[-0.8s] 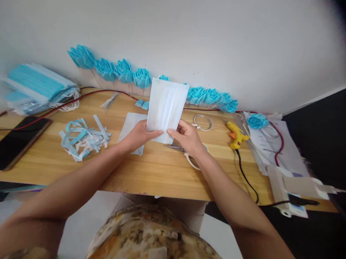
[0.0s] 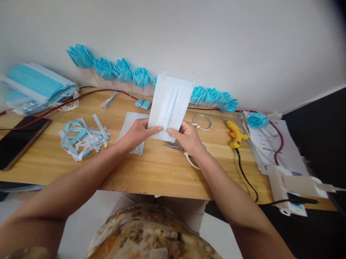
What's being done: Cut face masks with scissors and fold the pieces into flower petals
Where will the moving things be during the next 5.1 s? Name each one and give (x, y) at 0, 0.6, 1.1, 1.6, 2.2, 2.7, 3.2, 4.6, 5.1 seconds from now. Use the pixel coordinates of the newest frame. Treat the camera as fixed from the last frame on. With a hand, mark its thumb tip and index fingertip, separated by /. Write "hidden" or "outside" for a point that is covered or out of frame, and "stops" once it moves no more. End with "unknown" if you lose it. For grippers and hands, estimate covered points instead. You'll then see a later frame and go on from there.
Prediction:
pale blue-white pleated face mask without ear loops: (170, 108) (175, 112) (178, 112) (177, 113) (162, 109) (168, 117) (170, 117) (166, 121) (166, 122)
left hand: (164, 127)/(163, 127) (165, 128)/(164, 128) (167, 132)/(164, 129) (162, 129)/(157, 124) (143, 102)/(145, 105) (148, 109)/(146, 117) (137, 98)/(145, 114) (148, 107)/(153, 111) (157, 118)/(154, 118)
right hand: (167, 128)/(167, 125) (167, 129)/(166, 126) (169, 127)/(167, 124) (202, 107)/(191, 107) (191, 112)/(185, 114) (196, 110)/(197, 125) (195, 111)/(198, 126) (192, 111)/(195, 126) (203, 107)/(190, 111)

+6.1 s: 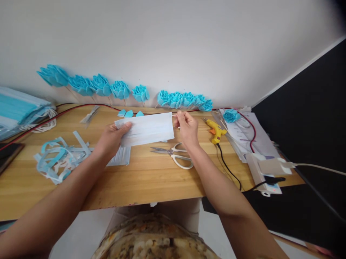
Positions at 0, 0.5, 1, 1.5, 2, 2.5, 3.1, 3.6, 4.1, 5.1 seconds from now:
pale blue-white pleated face mask without ear loops: (145, 129) (136, 117) (136, 118) (136, 117) (137, 118) (137, 118) (151, 130) (152, 129) (155, 125) (152, 122)
left hand: (135, 123)/(133, 125) (122, 114)/(121, 115) (124, 115)/(122, 116) (122, 114)/(122, 115) (123, 115)/(122, 115) (124, 114)/(121, 117) (133, 122)/(136, 127) (129, 121)/(130, 127) (138, 127)/(140, 129) (129, 120)/(125, 135)
right hand: (178, 109)/(174, 117) (174, 110)/(167, 117) (168, 116)/(168, 123) (170, 115)/(168, 121) (169, 117)/(170, 124) (172, 113)/(168, 121) (169, 115)/(170, 121) (173, 114)/(179, 126) (178, 111)/(182, 122) (175, 114)/(181, 128)

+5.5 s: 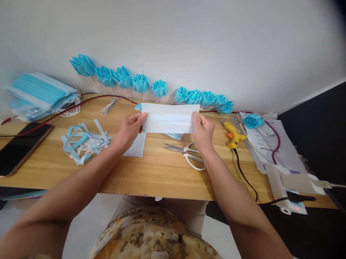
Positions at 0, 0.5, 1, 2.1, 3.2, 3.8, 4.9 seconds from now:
pale blue-white pleated face mask without ear loops: (170, 119) (171, 116) (168, 112) (164, 105) (165, 108) (164, 106) (165, 111)
left hand: (149, 114)/(141, 128) (151, 118)/(148, 124) (146, 114)/(144, 123) (154, 120)/(150, 120) (155, 122)/(150, 121) (154, 122)/(149, 120) (155, 120)/(148, 124)
right hand: (195, 112)/(201, 127) (199, 110)/(200, 127) (194, 111)/(191, 125) (193, 111)/(188, 119) (193, 111)/(191, 118) (193, 111)/(191, 115) (192, 110)/(190, 119)

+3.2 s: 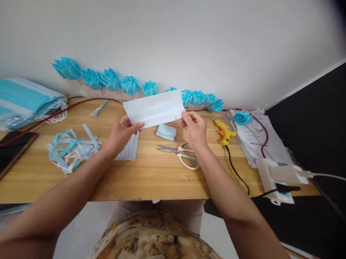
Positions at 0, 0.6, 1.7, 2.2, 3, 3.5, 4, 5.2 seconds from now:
pale blue-white pleated face mask without ear loops: (155, 109) (154, 108) (155, 112) (152, 110) (155, 113) (156, 113) (157, 115) (160, 116)
left hand: (146, 124)/(141, 123) (145, 124)/(140, 123) (145, 121)/(139, 126) (146, 124)/(140, 115) (147, 124)/(140, 116) (141, 119)/(137, 110) (140, 119)/(135, 108) (140, 119)/(135, 130)

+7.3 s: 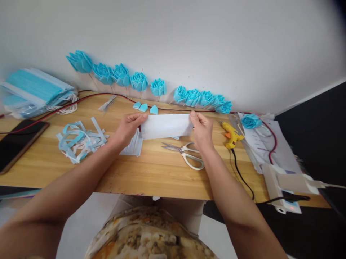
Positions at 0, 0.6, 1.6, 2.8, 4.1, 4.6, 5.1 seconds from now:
pale blue-white pleated face mask without ear loops: (167, 126) (162, 121) (165, 114) (165, 113) (164, 121) (164, 127) (166, 124)
left hand: (149, 116)/(143, 127) (144, 108)/(144, 117) (152, 118)/(151, 116) (149, 115)/(151, 108) (144, 111)/(147, 116) (148, 113)/(148, 118) (150, 117)/(147, 121)
right hand: (191, 111)/(192, 123) (193, 109)/(182, 119) (183, 115)/(181, 117) (191, 111)/(184, 113) (187, 113)/(184, 112) (187, 113)/(183, 115) (195, 109)/(185, 118)

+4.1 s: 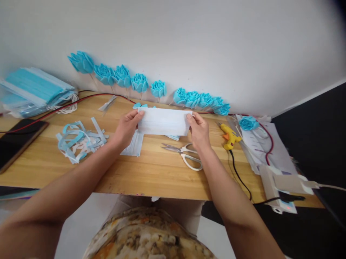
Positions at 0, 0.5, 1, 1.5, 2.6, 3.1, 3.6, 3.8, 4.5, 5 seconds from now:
pale blue-white pleated face mask without ear loops: (164, 122) (164, 128) (166, 125) (167, 126) (164, 121) (164, 136) (166, 111) (161, 108) (151, 125) (152, 123)
left hand: (145, 112)/(147, 117) (148, 114)/(149, 119) (151, 118)/(148, 122) (153, 119)/(149, 124) (145, 109)/(148, 115) (157, 132)/(159, 132) (150, 118)/(145, 125) (146, 113)/(141, 120) (155, 126)/(151, 126) (152, 117)/(151, 121)
right hand: (187, 114)/(184, 113) (187, 115)/(183, 116) (195, 110)/(185, 119) (191, 112)/(188, 120) (185, 115)/(185, 123) (183, 117)/(182, 120) (192, 92)/(189, 101) (186, 93)/(184, 101) (165, 100)/(162, 108) (162, 123)/(164, 129)

